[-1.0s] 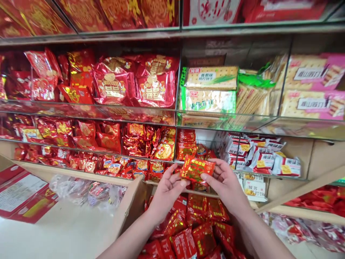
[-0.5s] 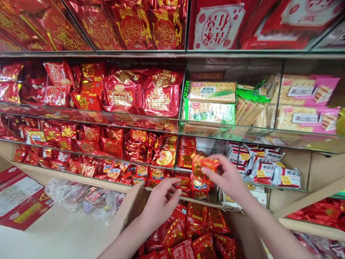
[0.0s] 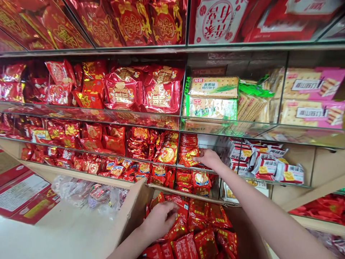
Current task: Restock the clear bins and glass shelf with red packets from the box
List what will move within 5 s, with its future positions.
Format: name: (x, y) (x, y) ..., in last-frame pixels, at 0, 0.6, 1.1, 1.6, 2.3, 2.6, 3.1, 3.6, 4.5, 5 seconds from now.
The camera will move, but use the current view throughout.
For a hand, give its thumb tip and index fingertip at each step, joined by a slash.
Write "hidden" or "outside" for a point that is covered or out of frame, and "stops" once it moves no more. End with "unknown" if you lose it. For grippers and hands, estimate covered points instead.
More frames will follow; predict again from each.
small red snack packet with gold print: hidden hidden hidden hidden (188, 214) (191, 214) (190, 161) stops
left hand: (176, 215)/(180, 215) (178, 219)/(183, 220) (180, 222)/(186, 223) (182, 226)/(187, 217) (182, 198)/(178, 191) (185, 212)/(184, 203) (185, 217)/(185, 214) (196, 163)/(197, 147) (188, 235)/(202, 232) (195, 207)/(198, 216)
right hand: (193, 161)/(201, 159) (189, 163)/(196, 151) (183, 162)/(195, 144) (197, 160)/(202, 147) (201, 208)/(198, 205) (203, 212)/(202, 216) (196, 159)/(198, 158) (197, 164)/(197, 156) (211, 246)/(207, 238) (211, 209)/(212, 213)

